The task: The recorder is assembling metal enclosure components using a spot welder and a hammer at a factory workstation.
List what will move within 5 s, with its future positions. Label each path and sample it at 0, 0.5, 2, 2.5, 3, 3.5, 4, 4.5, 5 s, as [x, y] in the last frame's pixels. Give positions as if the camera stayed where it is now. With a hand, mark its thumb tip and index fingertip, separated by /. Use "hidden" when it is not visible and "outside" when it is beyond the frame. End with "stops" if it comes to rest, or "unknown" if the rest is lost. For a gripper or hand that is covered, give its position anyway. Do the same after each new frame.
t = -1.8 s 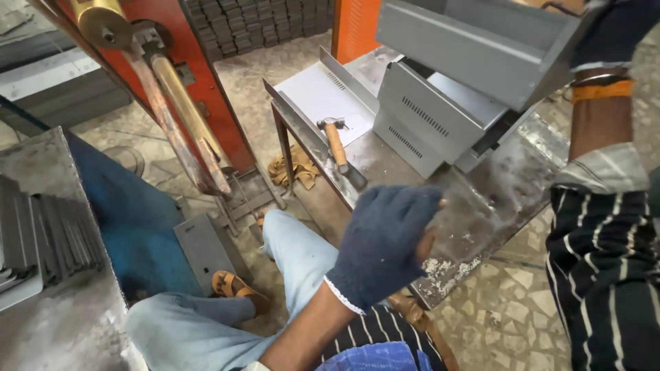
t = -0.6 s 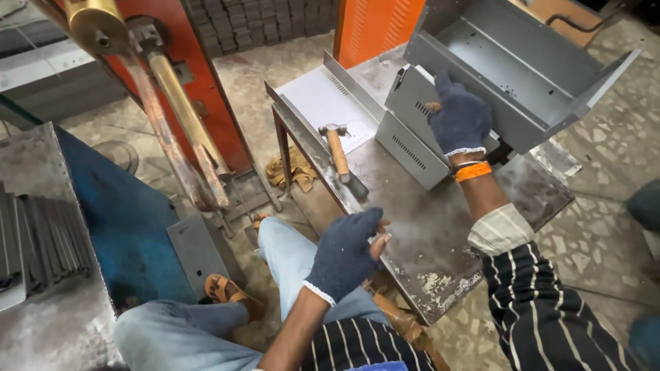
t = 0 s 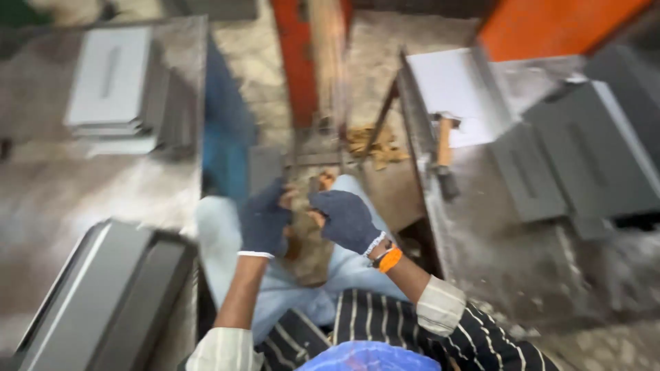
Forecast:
grey enclosure body with keyhole slots: [98, 299] [57, 321] [121, 106] [475, 129] [362, 109] [366, 106] stops
small vented metal end panel: [109, 77] [109, 77] [109, 77] [109, 77] [109, 77] [91, 77] [85, 59] [163, 138] [242, 177]
left hand: [283, 202]/[287, 185] [135, 279]/[35, 280] [120, 217]/[26, 259] [409, 196]/[414, 185] [337, 190]/[341, 185] [127, 90]/[92, 74] [72, 83]/outside [147, 155]/[158, 138] [253, 180]/[278, 164]
right hand: [317, 214]/[311, 202] [225, 246]/[219, 234] [228, 187]/[299, 89] [428, 192]/[412, 184] [356, 176]/[354, 164] [363, 182]/[358, 168] [356, 200]/[359, 174] [353, 190]/[354, 170] [360, 181]/[358, 169]

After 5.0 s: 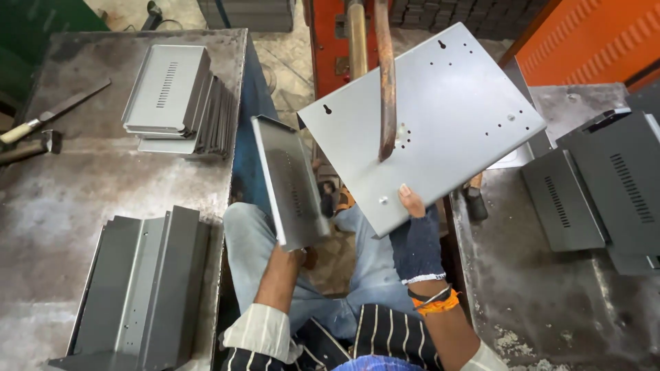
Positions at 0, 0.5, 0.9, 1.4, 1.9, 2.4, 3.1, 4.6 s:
grey enclosure body with keyhole slots: [421, 126] [423, 127] [420, 127] [429, 115] [433, 81] [436, 73] [431, 84] [436, 82]
small vented metal end panel: [291, 185] [330, 186] [336, 182] [350, 162] [357, 111] [358, 100] [348, 133] [424, 169]
left hand: [300, 189]/[324, 175] [312, 181]/[334, 187] [315, 166]/[342, 162] [388, 225]/[332, 161] [387, 186]/[341, 119] [386, 173]/[341, 107] [385, 197]/[337, 130] [349, 150]/[359, 143]
right hand: [407, 201]/[404, 188] [407, 200]/[402, 187] [406, 197]/[406, 186] [412, 191]/[407, 177] [405, 162]/[407, 142] [403, 159]/[405, 132] [413, 151]/[411, 140] [488, 142]/[470, 138]

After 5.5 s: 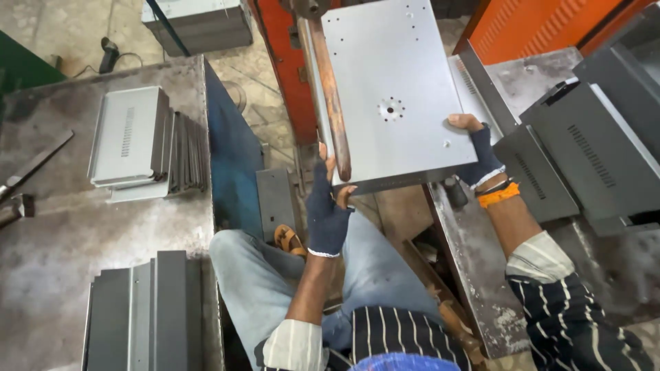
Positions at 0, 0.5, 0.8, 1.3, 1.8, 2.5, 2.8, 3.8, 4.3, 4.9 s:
grey enclosure body with keyhole slots: [392, 93] [382, 93] [362, 97] [335, 102] [326, 95] [373, 157] [378, 176] [385, 182] [380, 175] [380, 176]
small vented metal end panel: [402, 180] [383, 185] [365, 186] [332, 189] [319, 181] [319, 193] [329, 187] [336, 230] stops
ball-peen hammer with wooden handle: [454, 188] [454, 188] [454, 188] [454, 188] [454, 188] [454, 188] [454, 188] [464, 156] [450, 243] [489, 268]
left hand: [344, 188]/[332, 157] [314, 182]/[309, 161] [291, 189]/[292, 171] [261, 190]/[275, 188] [249, 184]/[266, 192] [335, 157]/[293, 153] [341, 153]/[311, 131] [329, 189]/[311, 180] [333, 188]/[313, 188] [331, 188]/[317, 195]
right hand: [456, 117]/[430, 113] [442, 124]/[420, 124] [425, 125]/[424, 119] [399, 134]/[388, 133] [385, 129]/[375, 125] [403, 148]/[425, 116] [369, 132]/[372, 125] [448, 163]/[471, 160] [430, 218]/[427, 212] [419, 221]/[419, 204]

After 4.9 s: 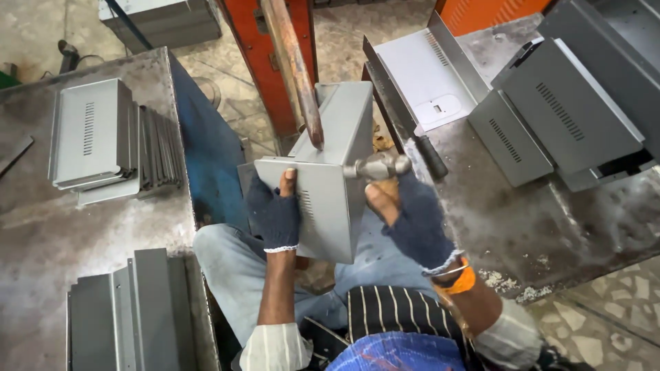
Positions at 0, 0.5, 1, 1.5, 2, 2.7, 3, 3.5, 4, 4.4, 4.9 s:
grey enclosure body with keyhole slots: [338, 149] [338, 131] [351, 130] [379, 121] [395, 110] [397, 108] [389, 95] [382, 97] [391, 101] [375, 176] [332, 207]
small vented metal end panel: [306, 209] [303, 197] [288, 170] [286, 156] [307, 154] [307, 163] [300, 150] [294, 148] [303, 155] [283, 208] [329, 198]
ball-peen hammer with wooden handle: [407, 211] [420, 138] [411, 116] stops
left hand: [290, 167]/[279, 176] [298, 175]/[250, 164] [288, 148]/[260, 128] [294, 150]/[275, 110] [313, 153]/[291, 112] [309, 165]/[289, 127] [305, 142]/[285, 107] [295, 129]/[282, 96] [257, 132]/[291, 109] [220, 192]/[250, 169] [254, 188]/[263, 193]
right hand: [373, 187]/[374, 171] [406, 121]/[413, 126] [438, 81]/[441, 75] [326, 96]/[345, 112] [340, 94]/[364, 111] [333, 108]/[355, 117] [341, 112]/[351, 105] [329, 95]/[340, 95] [332, 92]/[352, 100] [336, 142]/[366, 168] [390, 142]/[376, 162]

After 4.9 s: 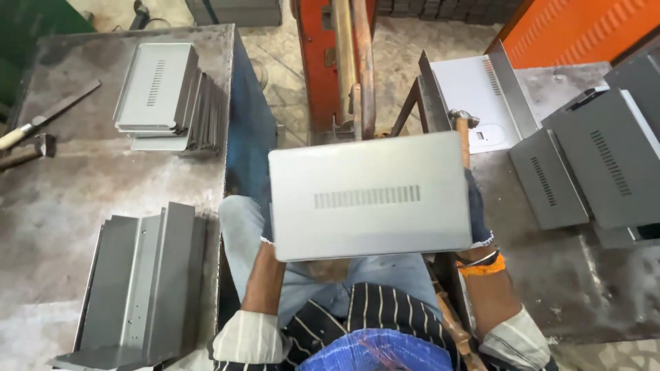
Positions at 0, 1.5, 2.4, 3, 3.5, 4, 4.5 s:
grey enclosure body with keyhole slots: [369, 206] [276, 111] [281, 109] [281, 112] [287, 107] [289, 101] [294, 119]
small vented metal end panel: [368, 197] [372, 159] [374, 152] [375, 149] [383, 137] [385, 126] [384, 145]
left hand: [298, 170]/[303, 177] [339, 114]/[329, 114] [342, 109]/[330, 111] [344, 111]/[332, 114] [350, 95]/[337, 99] [352, 86]/[342, 83] [353, 108]/[343, 106]
right hand: [445, 157]/[424, 173] [369, 157]/[386, 112] [370, 159]/[395, 109] [368, 158]/[383, 113] [385, 125]/[390, 94] [391, 114]/[397, 79] [393, 127]/[392, 101]

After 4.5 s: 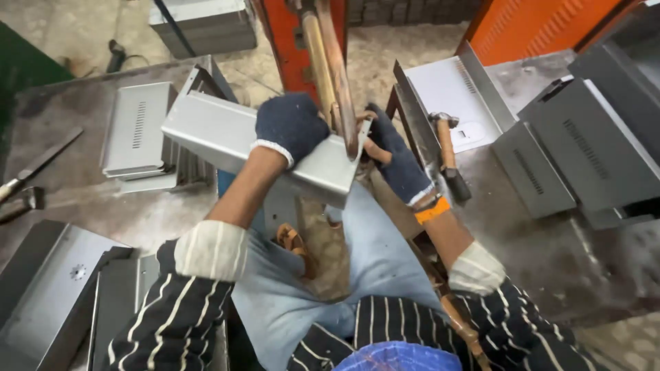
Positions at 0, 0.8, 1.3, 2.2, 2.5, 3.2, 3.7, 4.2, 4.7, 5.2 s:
grey enclosure body with keyhole slots: [263, 146] [305, 229] [603, 259] outside [579, 70] stops
small vented metal end panel: [357, 160] [398, 218] outside outside outside hidden hidden hidden hidden hidden
grey enclosure body with keyhole slots: [57, 289] [57, 289] [57, 289] [57, 289] [57, 289] [57, 289] [120, 310] [119, 284] [225, 121] [469, 136]
left hand: [321, 127]/[311, 126] [349, 185]/[335, 203] [608, 302]/[577, 272] [465, 214]/[464, 207] [418, 208]/[441, 188] [191, 246]/[174, 244] [159, 314]/[86, 320] [167, 336]/[146, 278] [243, 237]/[202, 226] [419, 201]/[415, 189]
right hand: [363, 141]/[359, 115] [404, 172]/[391, 155] [574, 126]/[570, 158] outside [605, 96]/[639, 75] [273, 252]/[274, 245] [267, 265]/[269, 257] [217, 298]/[166, 251] [306, 210]/[357, 126] [435, 190]/[423, 194]

